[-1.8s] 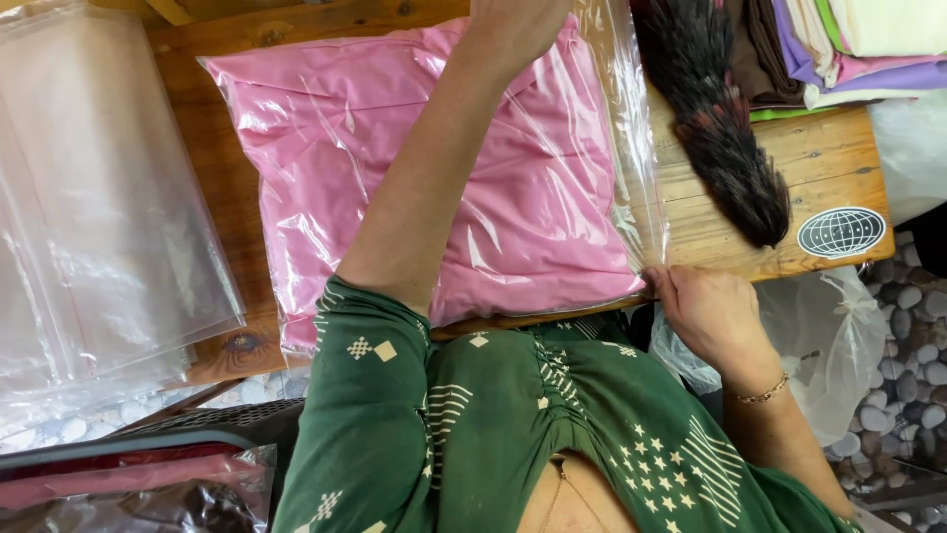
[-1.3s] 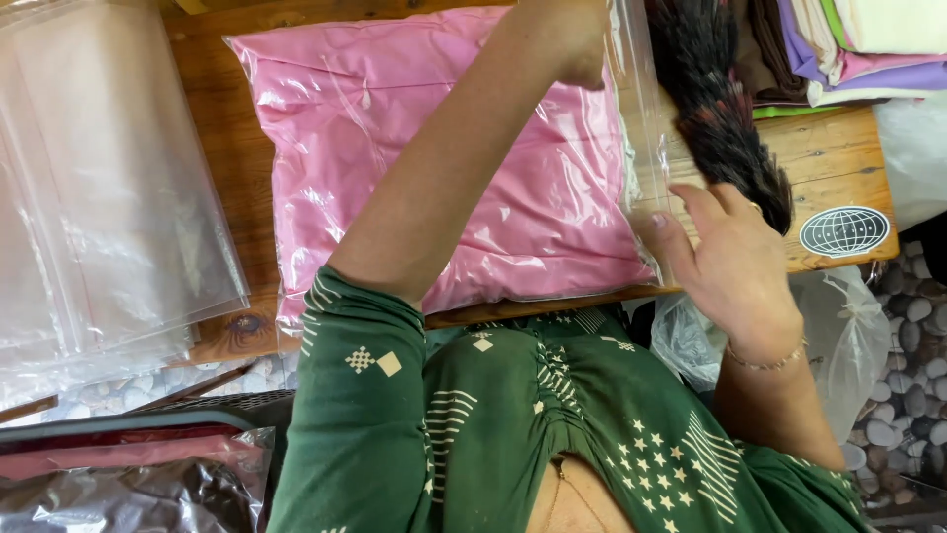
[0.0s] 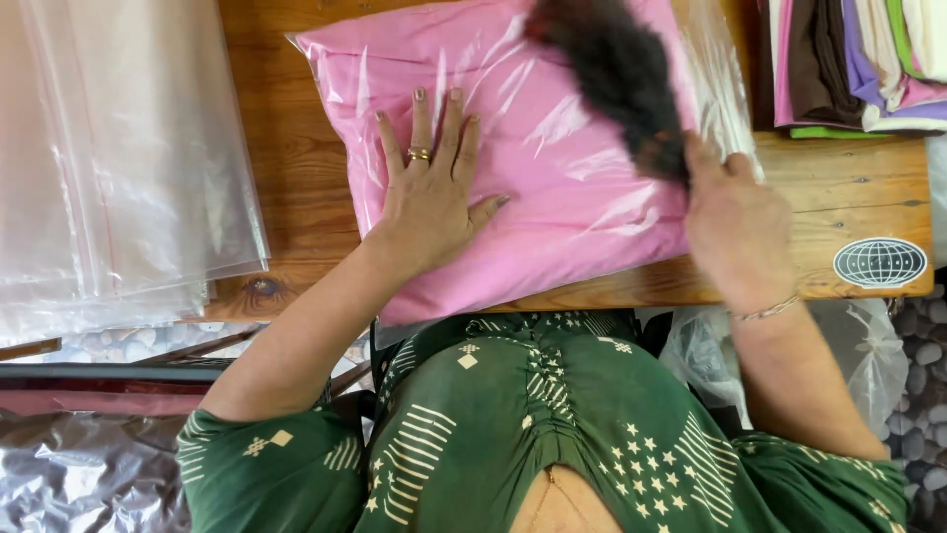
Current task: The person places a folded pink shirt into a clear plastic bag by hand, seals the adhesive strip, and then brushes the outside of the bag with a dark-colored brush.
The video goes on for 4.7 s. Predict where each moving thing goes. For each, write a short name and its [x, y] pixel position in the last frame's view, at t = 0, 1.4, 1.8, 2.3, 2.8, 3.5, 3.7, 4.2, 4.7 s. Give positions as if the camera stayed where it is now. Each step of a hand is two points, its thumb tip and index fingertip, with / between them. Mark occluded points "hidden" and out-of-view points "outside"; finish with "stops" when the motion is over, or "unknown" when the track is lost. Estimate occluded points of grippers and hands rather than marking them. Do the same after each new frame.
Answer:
pink shirt in clear plastic bag: [521, 145] [521, 145] [521, 145] [521, 145] [521, 145] [521, 145] [521, 145] [515, 141] [462, 62]
dark feather duster: [633, 104] [633, 137] [566, 151] [759, 129] [591, 54] [584, 82] [734, 84] [740, 126] [740, 126]
left hand: [512, 197]/[475, 111] [515, 247]/[472, 143] [486, 258]/[422, 144] [512, 243]/[471, 137] [516, 235]/[478, 134] [513, 231]/[473, 138] [482, 206]/[451, 126] [391, 131]/[333, 123] [295, 126]/[205, 41]
right hand: [705, 191]/[697, 135] [694, 233]/[682, 192] [658, 256]/[632, 224] [797, 216]/[794, 181] [659, 128]/[644, 103] [656, 169]/[641, 142] [752, 164]/[753, 132] [643, 87]/[701, 58] outside

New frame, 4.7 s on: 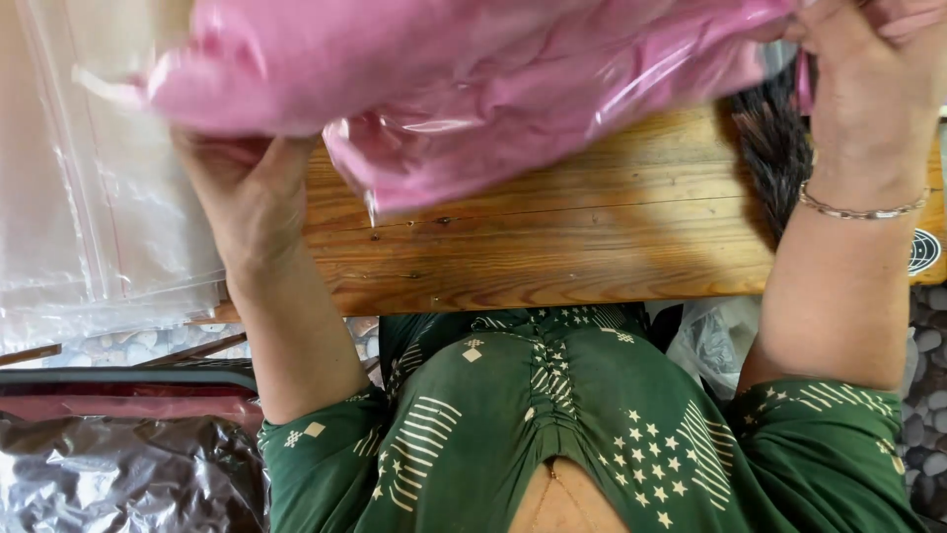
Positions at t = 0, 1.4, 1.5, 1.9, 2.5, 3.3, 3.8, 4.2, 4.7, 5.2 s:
pink shirt in clear plastic bag: [488, 59] [547, 128] stops
dark feather duster: [772, 141] [750, 140] [820, 114] [522, 231] [608, 119] [461, 123] [453, 179] [720, 62] [723, 95] [632, 131]
left hand: [316, 127]/[231, 41] [517, 231]/[483, 148] [521, 229]/[487, 146] [508, 243]/[413, 149] [539, 228]/[486, 161] [528, 230]/[495, 161] [544, 241]/[522, 160] [549, 229]/[505, 138] [547, 230]/[502, 138] [515, 231]/[482, 158]
right hand: outside [752, 180]/[779, 157] [806, 158]/[835, 134] [611, 265]/[599, 248] [672, 210]/[662, 186] [533, 164]/[545, 153] [551, 219]/[529, 199] [743, 125]/[744, 112] [746, 173]/[747, 142] [689, 201]/[686, 190]

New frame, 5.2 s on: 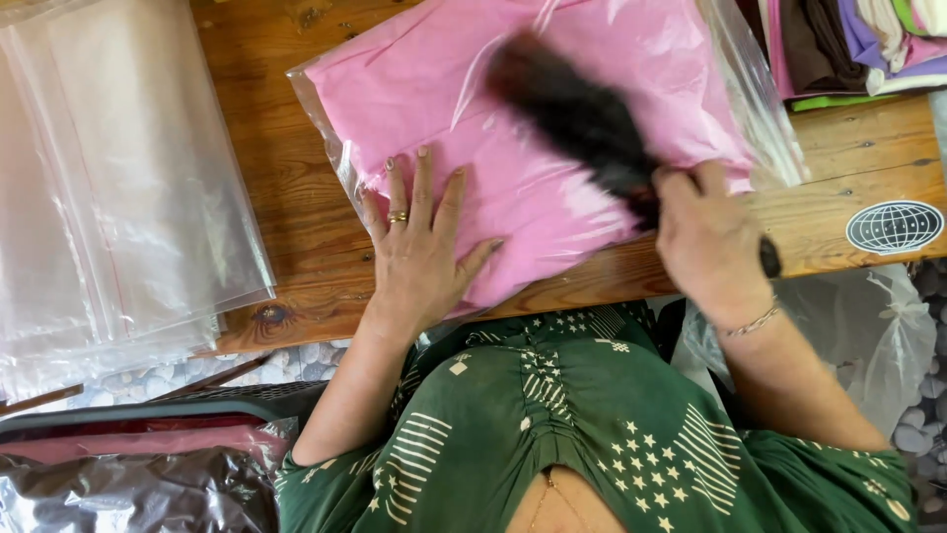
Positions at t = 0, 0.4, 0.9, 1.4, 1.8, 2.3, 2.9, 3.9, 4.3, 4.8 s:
pink shirt in clear plastic bag: [536, 133] [532, 132] [515, 145] stops
dark feather duster: [599, 133] [569, 117] [704, 45] [678, 42] [496, 203] [709, 59] [714, 45] [539, 149] [633, 85] [732, 88]
left hand: [497, 242]/[458, 172] [551, 283]/[517, 192] [487, 292]/[476, 221] [513, 224]/[455, 146] [499, 215]/[460, 146] [513, 224]/[455, 145] [512, 224]/[456, 147] [503, 227]/[456, 180] [441, 214]/[401, 139] [493, 239]/[436, 156]
right hand: [670, 195]/[667, 184] [646, 181]/[634, 155] [731, 72]/[735, 63] [719, 94]/[718, 86] [604, 222]/[581, 204] [730, 119]/[738, 108] [731, 84]/[737, 69] [628, 182]/[617, 169] [681, 160]/[679, 128] [749, 143]/[764, 140]

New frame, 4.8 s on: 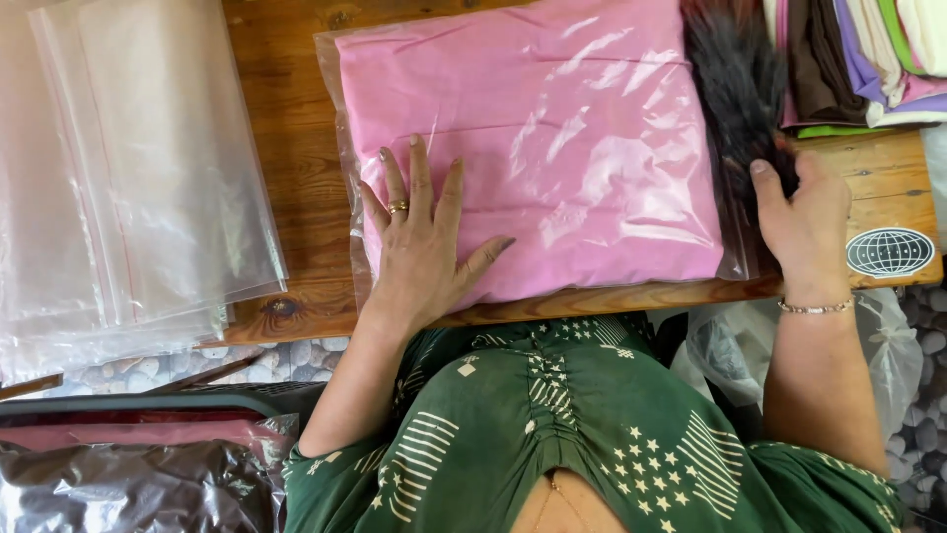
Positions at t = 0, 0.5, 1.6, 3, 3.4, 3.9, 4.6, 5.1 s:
pink shirt in clear plastic bag: [533, 155] [509, 122] [506, 147] [504, 165] [496, 169] [484, 92] [497, 153] [497, 153]
dark feather duster: [743, 111] [667, 61] [639, 114] [710, 71] [748, 91] [748, 91] [737, 92] [438, 207]
left hand: [511, 241]/[459, 157] [540, 255]/[506, 168] [489, 271]/[467, 195] [517, 226]/[465, 142] [376, 170]/[298, 169] [353, 135]/[238, 92] [390, 209]/[381, 179] [506, 235]/[464, 167]
right hand: [756, 164]/[770, 162] [675, 117]/[702, 79] [701, 190]/[690, 170] [742, 136]/[735, 112] [641, 91]/[665, 94] [714, 15]/[720, 5] [760, 166]/[781, 140] [555, 238]/[522, 215]

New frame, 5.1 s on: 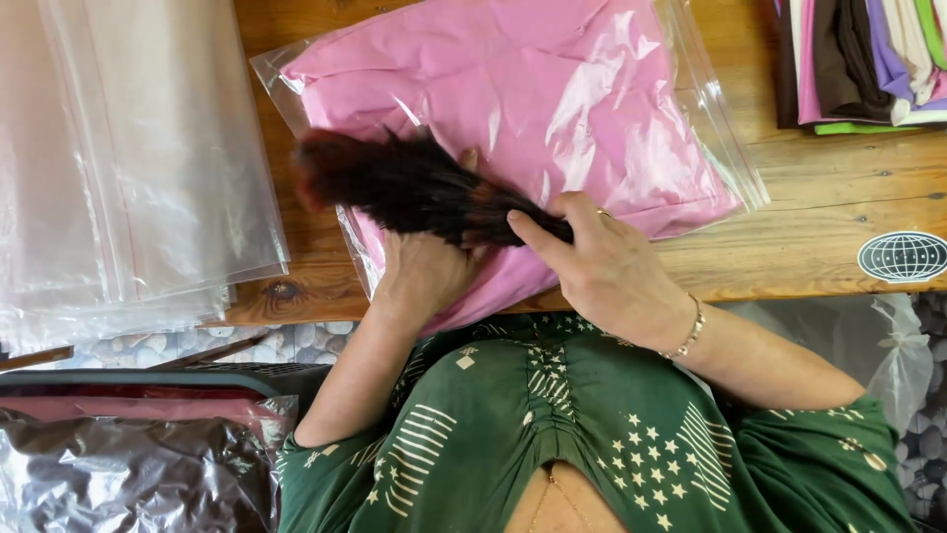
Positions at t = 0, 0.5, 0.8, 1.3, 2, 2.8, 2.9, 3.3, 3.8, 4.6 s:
pink shirt in clear plastic bag: [511, 141] [511, 141] [511, 141] [511, 141] [511, 141] [511, 141] [511, 141] [519, 167] [523, 170] [517, 166]
dark feather duster: [444, 195] [664, 64] [560, 134] [496, 213] [490, 187] [510, 156] [612, 86] [738, 126] [446, 204] [580, 108]
left hand: [512, 227]/[473, 157] [516, 226]/[476, 142] [510, 227]/[474, 167] [469, 269]/[394, 146] [509, 230]/[467, 174] [521, 234]/[466, 151] [520, 230]/[474, 146] [492, 265]/[475, 183] [525, 302]/[510, 223] [532, 288]/[514, 189]
right hand: [562, 232]/[530, 208] [689, 126]/[671, 90] [643, 214]/[626, 178] [628, 278]/[595, 250] [624, 239]/[588, 203] [624, 208]/[605, 179] [684, 167]/[676, 131] [732, 174]/[746, 178] [543, 229]/[534, 199] [666, 188]/[653, 155]

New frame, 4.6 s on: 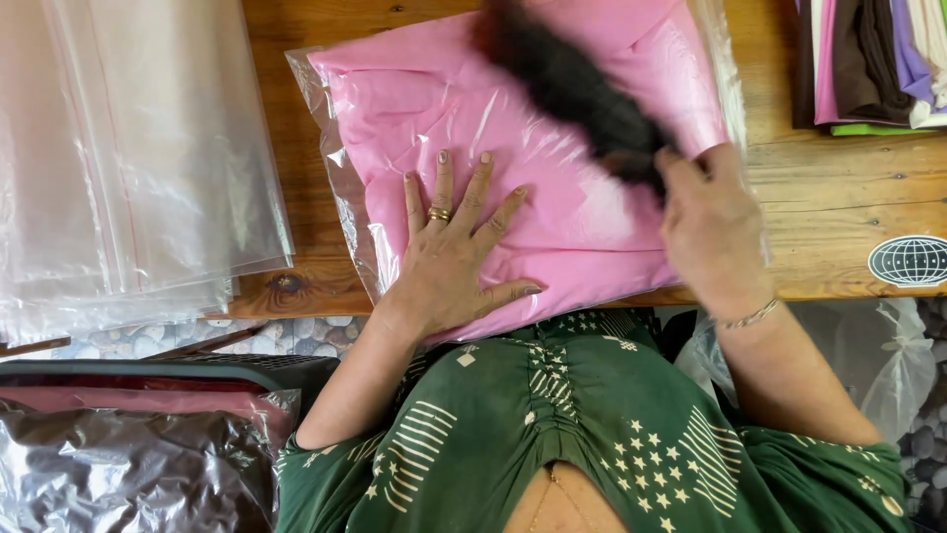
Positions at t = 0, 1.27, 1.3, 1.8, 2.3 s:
pink shirt in clear plastic bag: [533, 163] [533, 163] [518, 168] [512, 160] [525, 164]
dark feather duster: [592, 107] [773, 111] [773, 111] [773, 111] hidden
left hand: [540, 288]/[524, 188] [464, 224]/[379, 148] [449, 219]/[359, 156] [445, 233]/[345, 174] [504, 286]/[494, 248]
right hand: [676, 189]/[664, 156] [717, 178]/[766, 143] [706, 177]/[761, 144] [737, 61]/[696, 53] [608, 3]/outside

